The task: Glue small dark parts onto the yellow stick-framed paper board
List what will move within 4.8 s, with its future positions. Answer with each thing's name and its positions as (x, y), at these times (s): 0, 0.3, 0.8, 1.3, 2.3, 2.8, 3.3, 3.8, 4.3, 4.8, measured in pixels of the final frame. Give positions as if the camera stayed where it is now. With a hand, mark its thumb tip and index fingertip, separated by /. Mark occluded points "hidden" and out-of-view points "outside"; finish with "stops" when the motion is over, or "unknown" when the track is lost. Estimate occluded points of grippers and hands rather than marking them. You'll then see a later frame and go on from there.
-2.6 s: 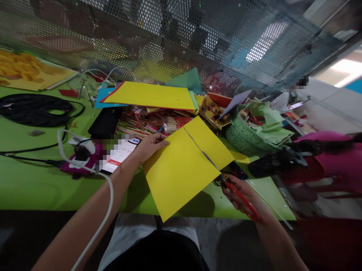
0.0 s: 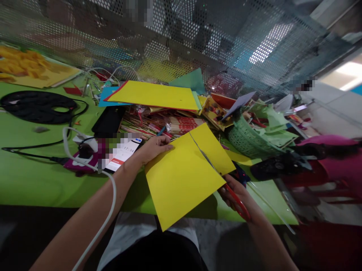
large yellow paper sheet: (182, 181) (183, 181) (183, 179) (184, 180) (184, 184) (184, 187) (185, 187) (185, 191) (185, 191) (185, 194)
red-handled scissors: (227, 187) (228, 188) (225, 188) (226, 188) (229, 192) (231, 198) (233, 200) (233, 204) (232, 205) (216, 177)
left hand: (176, 147)/(171, 147) (175, 147)/(172, 147) (175, 146)/(171, 146) (175, 148)/(171, 147) (176, 150)/(170, 149) (178, 152)/(172, 152) (178, 152)/(172, 152) (179, 154)/(173, 154) stops
right hand: (218, 186)/(217, 181) (218, 186)/(218, 184) (217, 187)/(218, 182) (222, 190)/(219, 178) (218, 186)/(214, 174) (215, 187)/(213, 173) (213, 183)/(211, 172) stops

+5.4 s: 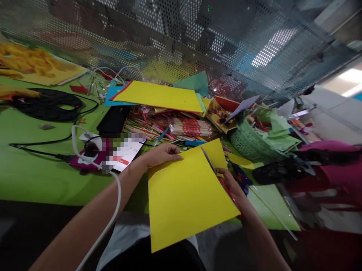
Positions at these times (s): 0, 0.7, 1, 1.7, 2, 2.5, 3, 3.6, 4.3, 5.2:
large yellow paper sheet: (188, 198) (179, 190) (177, 191) (177, 192) (178, 190) (176, 188) (179, 189) (176, 199) (183, 195) (184, 193)
narrow yellow paper strip: (215, 154) (210, 172) (209, 173) (209, 173) (209, 173) (225, 162) (275, 230) hidden hidden hidden
red-handled scissors: (221, 180) (228, 179) (221, 166) (197, 123) (195, 130) stops
left hand: (183, 159)/(178, 158) (180, 159)/(177, 159) (176, 159)/(174, 159) (175, 159)/(175, 158) (175, 159)/(175, 159) (175, 157)/(175, 156) (177, 156)/(180, 157) (184, 172)/(183, 172) (184, 186)/(186, 171) (184, 186)/(184, 172)
right hand: (214, 182)/(214, 172) (222, 178)/(223, 168) (223, 167)/(224, 154) (202, 127)/(199, 121) (206, 150)/(212, 154) (225, 153)/(227, 153) (271, 215)/(267, 215) (219, 211)/(211, 198) (192, 157)/(190, 157) (194, 164)/(192, 164)

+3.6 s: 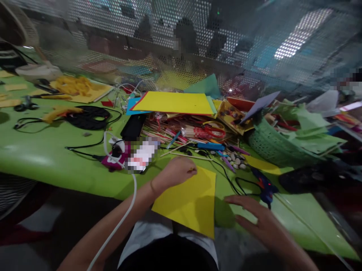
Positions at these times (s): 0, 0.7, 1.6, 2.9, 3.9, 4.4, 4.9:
large yellow paper sheet: (189, 199) (196, 195) (197, 194) (197, 194) (197, 194) (196, 193) (200, 196)
left hand: (196, 173)/(196, 174) (197, 187)/(199, 172) (196, 187)/(197, 173) (193, 183)/(194, 168) (193, 184)/(194, 169) (184, 169)/(185, 161) (184, 169)/(183, 164)
right hand: (235, 215)/(226, 201) (204, 159)/(203, 160) (207, 166)/(206, 166) (223, 161)/(220, 160) (211, 168)/(207, 167) (211, 163)/(208, 164) (210, 163)/(207, 163)

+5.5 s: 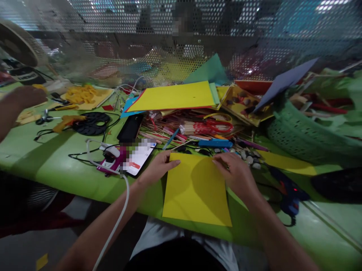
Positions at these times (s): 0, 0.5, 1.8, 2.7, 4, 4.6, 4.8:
blue hot glue gun: (289, 192) (289, 192) (313, 189) (205, 165) stops
left hand: (181, 162)/(180, 160) (180, 163)/(180, 164) (178, 163)/(180, 161) (180, 165)/(180, 164) (180, 165)/(177, 168) stops
right hand: (213, 161)/(212, 162) (301, 188)/(303, 183) (299, 206)/(279, 191) (203, 177)/(200, 173) (198, 176)/(199, 173) stops

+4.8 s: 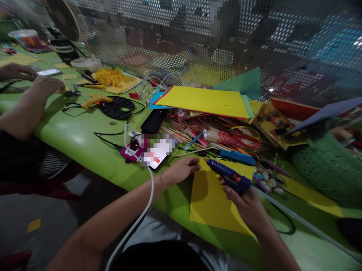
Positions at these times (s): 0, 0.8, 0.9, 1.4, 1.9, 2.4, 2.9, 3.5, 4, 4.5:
left hand: (203, 169)/(200, 171) (204, 169)/(203, 172) (204, 169)/(204, 172) (203, 168)/(202, 170) (202, 168)/(200, 170) (204, 169)/(205, 170) (204, 167)/(207, 168) (202, 167)/(205, 169) (202, 168)/(205, 170) (203, 167)/(208, 167)

